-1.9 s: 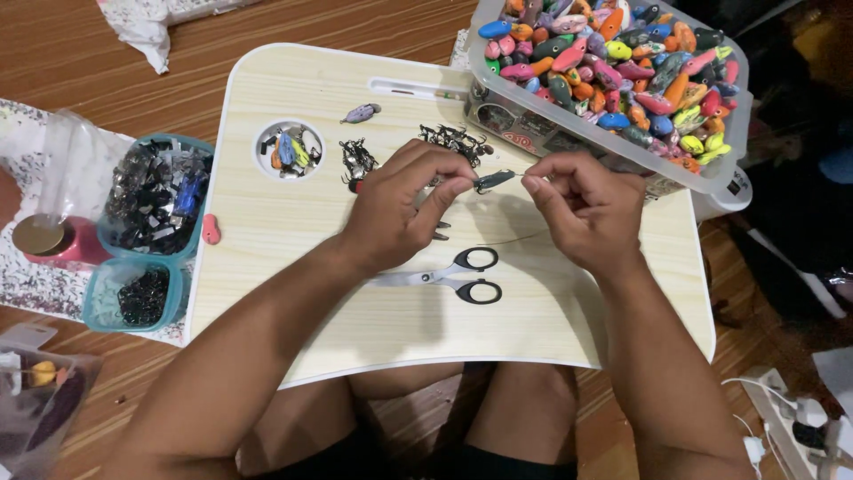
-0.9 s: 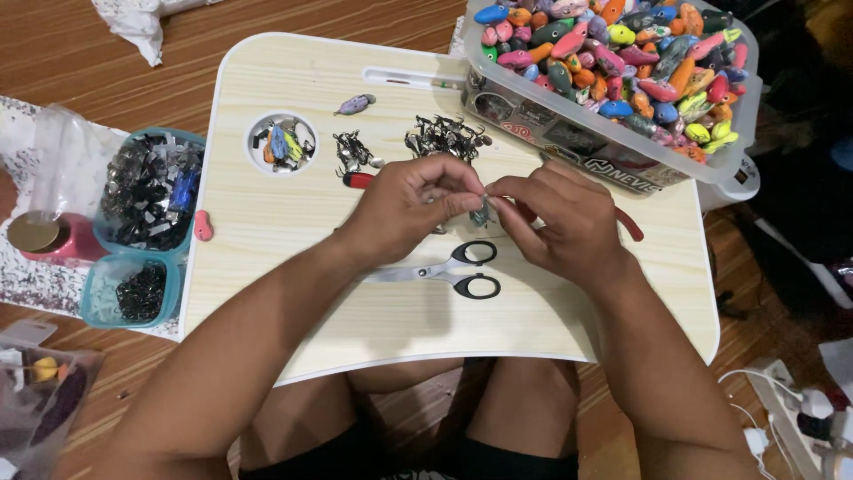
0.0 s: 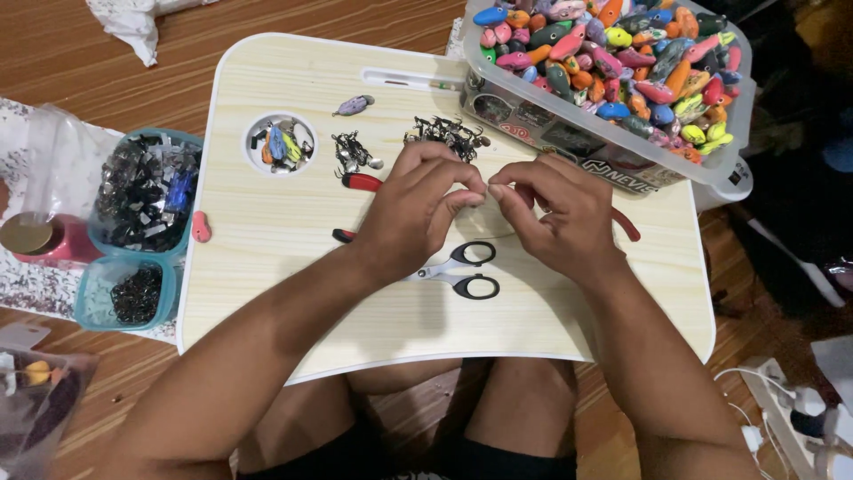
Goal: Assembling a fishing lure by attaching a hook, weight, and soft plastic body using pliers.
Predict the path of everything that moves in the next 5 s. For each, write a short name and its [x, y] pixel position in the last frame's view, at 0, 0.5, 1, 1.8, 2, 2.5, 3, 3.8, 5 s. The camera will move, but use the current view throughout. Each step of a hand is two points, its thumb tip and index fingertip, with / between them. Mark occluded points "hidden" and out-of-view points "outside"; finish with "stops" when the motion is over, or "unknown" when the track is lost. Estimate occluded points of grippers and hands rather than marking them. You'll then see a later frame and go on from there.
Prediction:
gray-green fishing lure: [477, 200] [483, 197] [476, 187] [477, 191] [478, 193] [478, 187] [469, 178] [475, 183] [478, 189]
left hand: [479, 193]/[480, 190] [477, 191]/[481, 182] [478, 182]/[479, 183] [484, 203]/[462, 167] [485, 207]/[460, 168] [485, 203]/[457, 163] [468, 174]/[442, 141] [487, 202]/[457, 142] [465, 195]/[483, 178]
right hand: [496, 183]/[495, 185] [497, 181]/[496, 182] [501, 173]/[498, 174] [492, 179]/[483, 178] [507, 169]/[492, 164] [499, 203]/[498, 198] [480, 202]/[484, 185] [497, 192]/[492, 184] [494, 205]/[502, 175]

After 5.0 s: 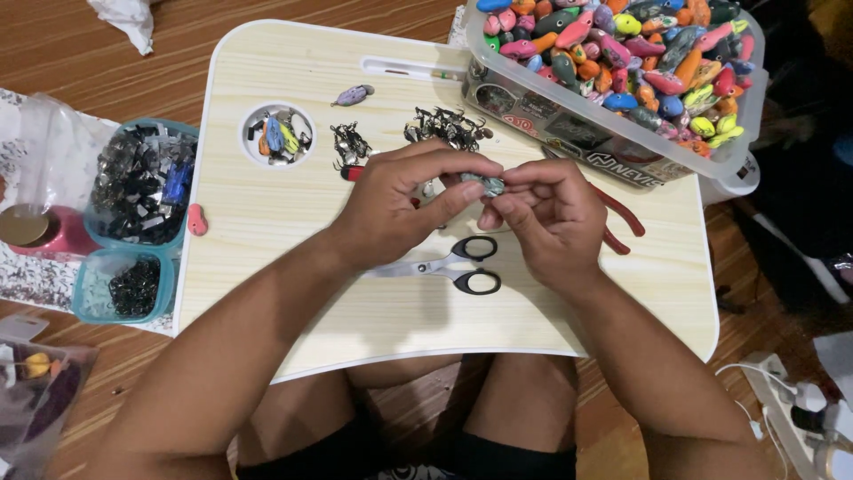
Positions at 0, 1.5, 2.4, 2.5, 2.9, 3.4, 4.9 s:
gray-green fishing lure: [485, 184] [512, 179] [493, 191] [490, 193] [488, 196] [487, 196] [486, 189]
left hand: [473, 190]/[492, 172] [468, 193]/[473, 115] [476, 203]/[491, 156] [476, 199]/[493, 153] [473, 202]/[485, 175] [474, 204]/[482, 180] [481, 185]/[481, 170]
right hand: [501, 200]/[509, 170] [508, 215]/[543, 194] [485, 229]/[514, 206] [483, 228]/[512, 208] [483, 233]/[510, 212] [510, 204]/[525, 186] [501, 187]/[509, 174]

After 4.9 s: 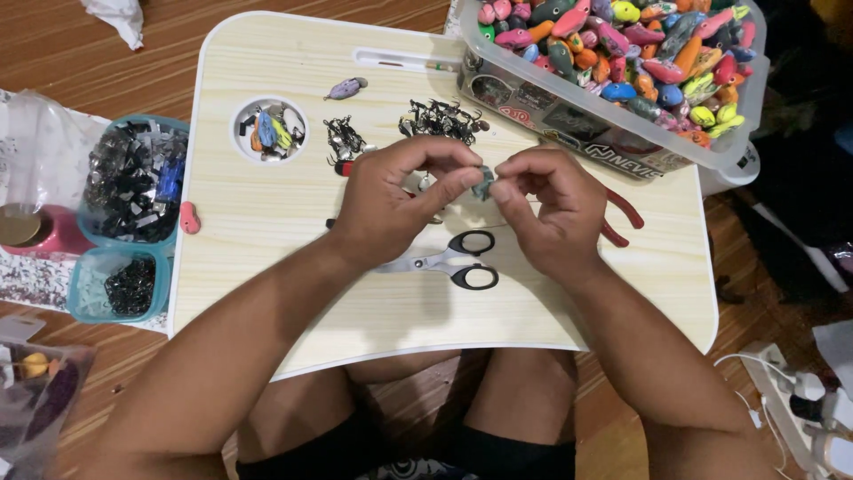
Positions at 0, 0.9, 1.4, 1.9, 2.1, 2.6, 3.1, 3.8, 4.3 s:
gray-green fishing lure: [482, 183] [478, 181] [478, 177] [479, 176] [478, 181] [475, 177] [460, 156] [462, 177] [461, 177]
red-handled long-nose pliers: [610, 201] [610, 201] [610, 201] [610, 201] [610, 201] [610, 201] [595, 178] [579, 178] [554, 184]
left hand: [476, 179]/[477, 163] [471, 195]/[485, 172] [469, 195]/[486, 165] [461, 184]/[480, 151] [460, 182]/[483, 154] [460, 179]/[482, 150] [473, 200]/[470, 135] [472, 205]/[478, 164] [472, 200]/[477, 161]
right hand: [498, 181]/[506, 166] [498, 198]/[507, 176] [498, 198]/[508, 171] [490, 213]/[514, 189] [485, 219]/[512, 196] [480, 214]/[502, 193] [607, 218]/[627, 201] [607, 213]/[591, 213] [560, 200]/[547, 171]

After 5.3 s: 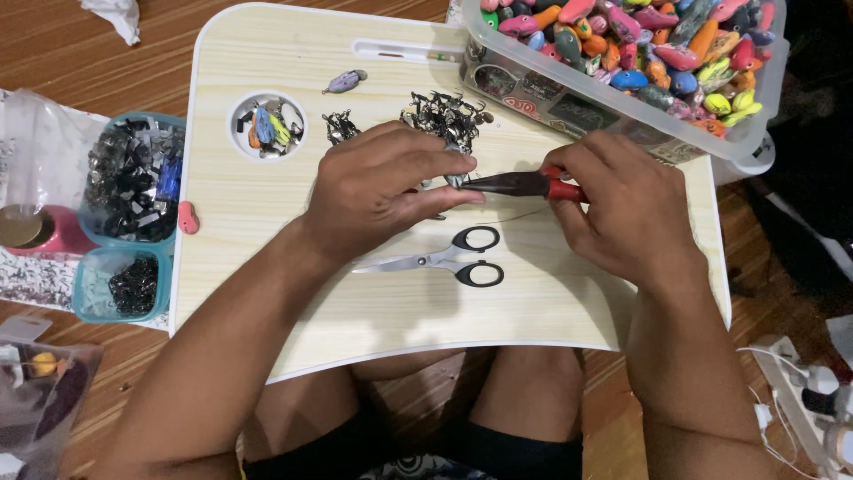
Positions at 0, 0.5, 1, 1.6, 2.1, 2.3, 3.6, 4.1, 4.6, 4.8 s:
gray-green fishing lure: [456, 177] [462, 180] [459, 178] [452, 174] [454, 176] [454, 176] [433, 130] [456, 158] [463, 173] [476, 178]
red-handled long-nose pliers: [548, 185] [552, 187] [551, 177] [541, 178] [539, 184] [540, 184] [520, 144] [490, 169] [496, 167] [510, 160]
left hand: [474, 197]/[467, 165] [473, 192]/[468, 173] [469, 188]/[464, 171] [470, 190]/[460, 165] [467, 191]/[461, 170] [464, 189]/[459, 169] [427, 145]/[438, 104] [452, 175]/[461, 138] [456, 188]/[468, 160] [464, 188]/[482, 159]
right hand: [564, 189]/[556, 165] [562, 186]/[561, 171] [565, 152]/[576, 156] [545, 166]/[555, 157] [543, 191]/[546, 166] [529, 167]/[556, 171] [540, 175]/[544, 123] [492, 192]/[490, 150] [491, 182]/[487, 142] [480, 206]/[492, 165]

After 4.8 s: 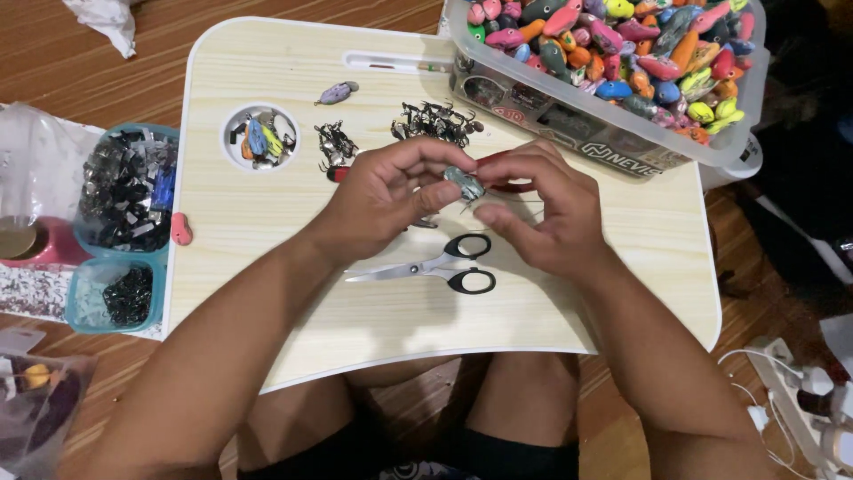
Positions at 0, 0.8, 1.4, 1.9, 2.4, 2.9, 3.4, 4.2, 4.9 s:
left hand: [452, 192]/[469, 165] [469, 206]/[481, 171] [465, 205]/[482, 179] [461, 210]/[480, 186] [463, 210]/[483, 177] [462, 205]/[469, 174] [461, 198]/[466, 170] [450, 192]/[461, 164] [441, 174]/[460, 146]
right hand: [469, 210]/[480, 171] [483, 204]/[495, 166] [482, 209]/[493, 185] [485, 217]/[501, 188] [483, 219]/[501, 190] [486, 215]/[506, 188] [477, 208]/[484, 184] [468, 210]/[472, 183] [465, 200]/[476, 172]

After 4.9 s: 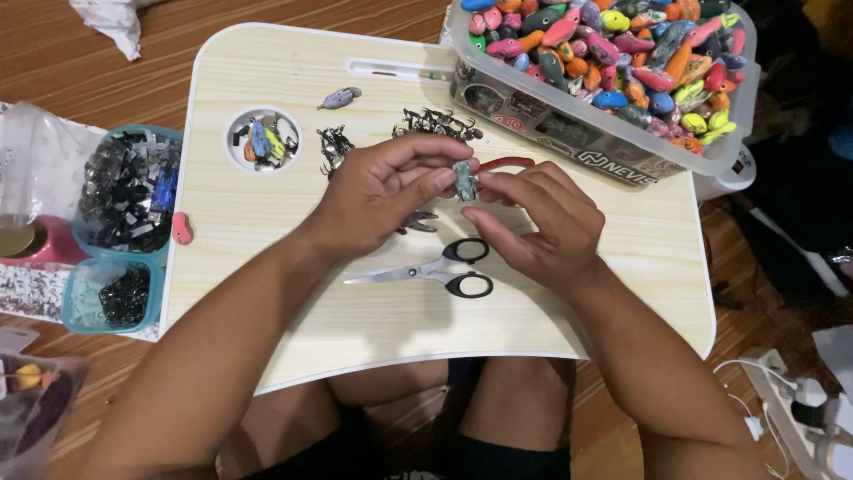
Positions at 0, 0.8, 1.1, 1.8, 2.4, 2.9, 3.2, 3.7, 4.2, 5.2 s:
gray-green fishing lure: [464, 181] [458, 172] [456, 168] [430, 156] [445, 174] [444, 180] [444, 182] [442, 180] [414, 134] [470, 190]
red-handled long-nose pliers: [493, 169] [493, 169] [484, 180] [562, 181] [522, 189] [518, 192] [517, 194] [512, 192] [509, 174] [507, 202]
left hand: [446, 175]/[465, 148] [424, 149]/[456, 142] [463, 207]/[456, 141] [444, 167]/[446, 135] [451, 185]/[454, 160] [451, 200]/[449, 174] [455, 202]/[452, 178] [449, 192]/[443, 175] [428, 163]/[419, 120] [461, 206]/[465, 174]
right hand: [469, 201]/[480, 173] [474, 204]/[477, 165] [501, 206]/[497, 160] [551, 203]/[543, 189] [529, 199]/[509, 184] [523, 199]/[508, 178] [518, 200]/[505, 181] [493, 181]/[509, 186] [512, 188]/[514, 167] [483, 211]/[490, 179]

